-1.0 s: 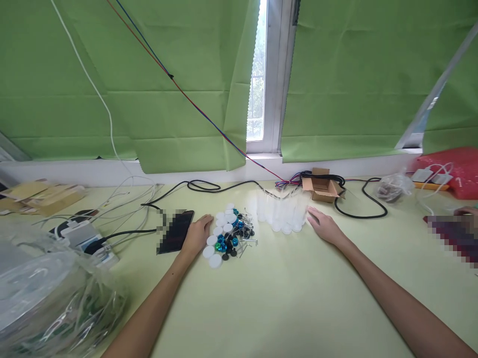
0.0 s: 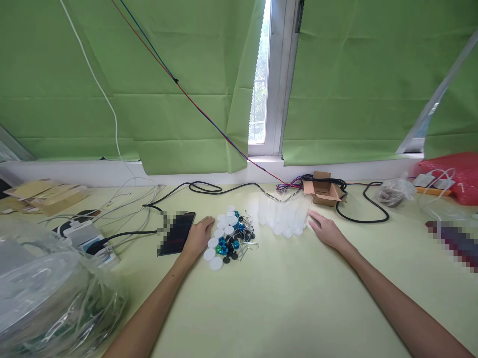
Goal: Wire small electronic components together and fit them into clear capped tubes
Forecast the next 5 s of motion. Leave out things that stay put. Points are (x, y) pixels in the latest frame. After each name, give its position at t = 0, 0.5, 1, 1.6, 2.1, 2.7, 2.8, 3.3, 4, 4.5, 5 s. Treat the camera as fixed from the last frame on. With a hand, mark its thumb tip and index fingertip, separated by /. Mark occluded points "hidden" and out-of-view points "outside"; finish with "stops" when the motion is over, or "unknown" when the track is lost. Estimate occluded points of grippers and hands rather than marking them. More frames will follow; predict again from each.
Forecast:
small round blue circuit board: (235, 245) (235, 245) (235, 245) hidden hidden (237, 238) (237, 237) (235, 231) (228, 223) (225, 224) (221, 222)
left hand: (212, 223)/(218, 223) (213, 220)/(216, 220) (235, 235)/(235, 241) (238, 244)/(238, 244) (239, 243)/(238, 247) (238, 239)/(240, 240) (238, 237)/(240, 238) (237, 233)/(241, 233) (228, 220)/(229, 222) (226, 220)/(229, 219) (220, 216)/(224, 215)
right hand: (310, 221)/(306, 213) (316, 217)/(313, 218) (279, 244)/(279, 251) (253, 238)/(249, 239) (252, 242)/(252, 245) (250, 242)/(247, 243) (248, 244)/(245, 245) (244, 250)/(245, 252) (243, 248)/(242, 252) (243, 250)/(240, 252) (245, 246)/(242, 251)

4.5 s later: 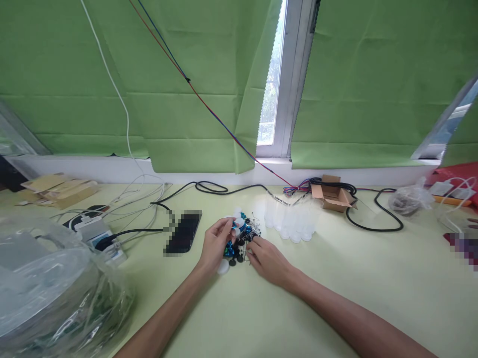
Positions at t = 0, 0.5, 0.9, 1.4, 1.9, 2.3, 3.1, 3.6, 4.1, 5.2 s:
small round blue circuit board: (233, 225) (229, 223) (230, 223) (234, 226) (238, 228) (240, 229) (243, 229) (243, 229) (241, 231) (249, 239)
left hand: (234, 221)/(237, 220) (229, 217)/(232, 216) (231, 219)/(234, 217) (235, 222)/(236, 223) (238, 224)/(239, 225) (241, 225)/(242, 226) (243, 227)/(244, 228) (245, 229)/(245, 227) (248, 234)/(245, 227) (253, 242)/(254, 236)
right hand: (249, 252)/(247, 255) (252, 249)/(249, 254) (251, 250)/(250, 255) (243, 258)/(240, 257) (252, 242)/(247, 243) (265, 234)/(257, 225) (264, 233)/(256, 229) (266, 230)/(258, 228) (266, 228)/(259, 225) (265, 226)/(260, 224)

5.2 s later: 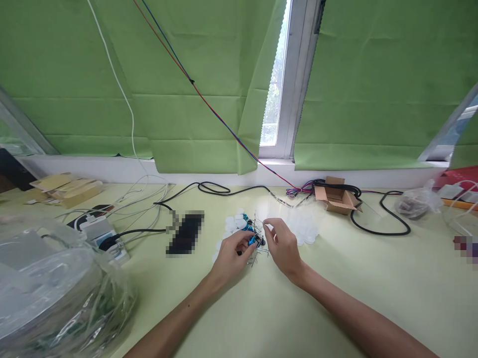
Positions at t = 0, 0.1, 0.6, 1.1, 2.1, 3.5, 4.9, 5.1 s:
small round blue circuit board: (252, 241) (252, 241) (252, 240) (251, 239) (250, 237) (239, 229) stops
small LED with long wire leads: (260, 225) (260, 225) (259, 225) (259, 224) (257, 227) (238, 216) stops
left hand: (256, 244)/(257, 238) (256, 244)/(257, 238) (256, 244)/(256, 236) (256, 243)/(255, 236) (256, 240)/(256, 232) (245, 228)/(244, 225) stops
right hand: (268, 228)/(263, 225) (268, 227)/(263, 225) (268, 227)/(263, 225) (268, 228)/(263, 226) (265, 231)/(260, 229) (257, 245)/(253, 246) (268, 239)/(258, 229) (268, 239)/(258, 228)

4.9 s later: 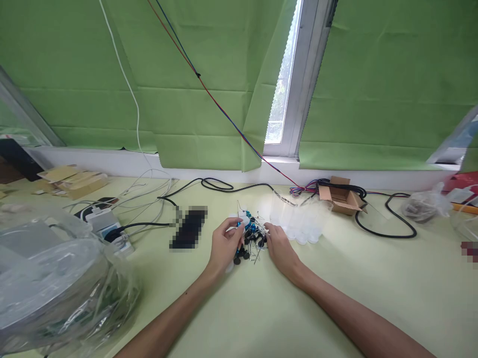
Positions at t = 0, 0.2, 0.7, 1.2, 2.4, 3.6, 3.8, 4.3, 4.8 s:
small round blue circuit board: (240, 225) (241, 225) (242, 226) (242, 226) (245, 229) (254, 240) (257, 244) stops
small LED with long wire leads: (239, 213) (239, 213) (241, 214) (242, 214) (245, 217) (254, 231) (257, 235) stops
left hand: (246, 224)/(243, 223) (246, 225)/(244, 223) (249, 226)/(246, 224) (250, 227)/(247, 225) (252, 229)/(249, 227) (253, 229)/(260, 237) (258, 234)/(261, 241) stops
right hand: (270, 237)/(261, 227) (271, 237)/(260, 225) (274, 240)/(259, 227) (274, 239)/(261, 227) (273, 238)/(261, 232) (267, 237)/(261, 237) (263, 237)/(261, 237) (258, 236)/(260, 233) (257, 237)/(260, 232)

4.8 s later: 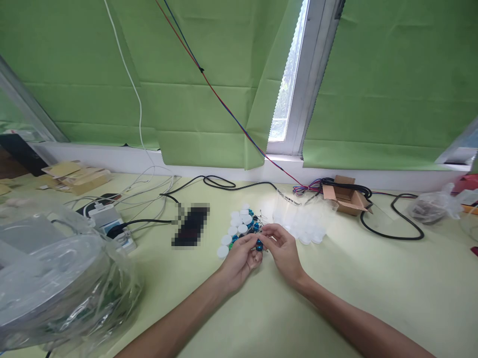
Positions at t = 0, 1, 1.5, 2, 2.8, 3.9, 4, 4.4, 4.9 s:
small round blue circuit board: (259, 246) (259, 245) (257, 242) (247, 231) stops
small LED with long wire leads: (259, 235) (260, 234) (258, 233) (247, 224) stops
left hand: (262, 235)/(264, 238) (263, 234)/(264, 240) (259, 231)/(261, 236) (249, 220)/(250, 226) stops
right hand: (261, 235)/(263, 231) (262, 233)/(263, 232) (266, 232)/(262, 233) (270, 231)/(266, 234) (257, 251)/(254, 251) (255, 253)/(254, 259) stops

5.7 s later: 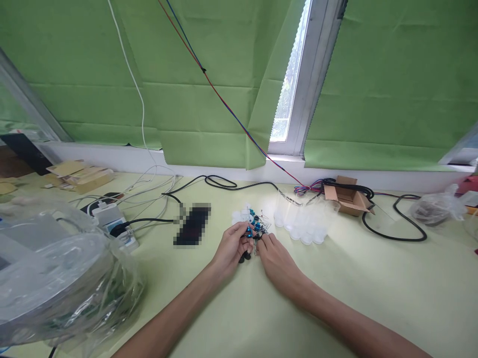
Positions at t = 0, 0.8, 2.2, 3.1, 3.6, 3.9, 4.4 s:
tiny component with thin wire leads: (258, 242) (264, 229) (258, 234) stops
right hand: (267, 252)/(258, 258) (264, 228)/(270, 238) (260, 234)/(264, 242) (260, 234)/(265, 244) (260, 238)/(262, 249) stops

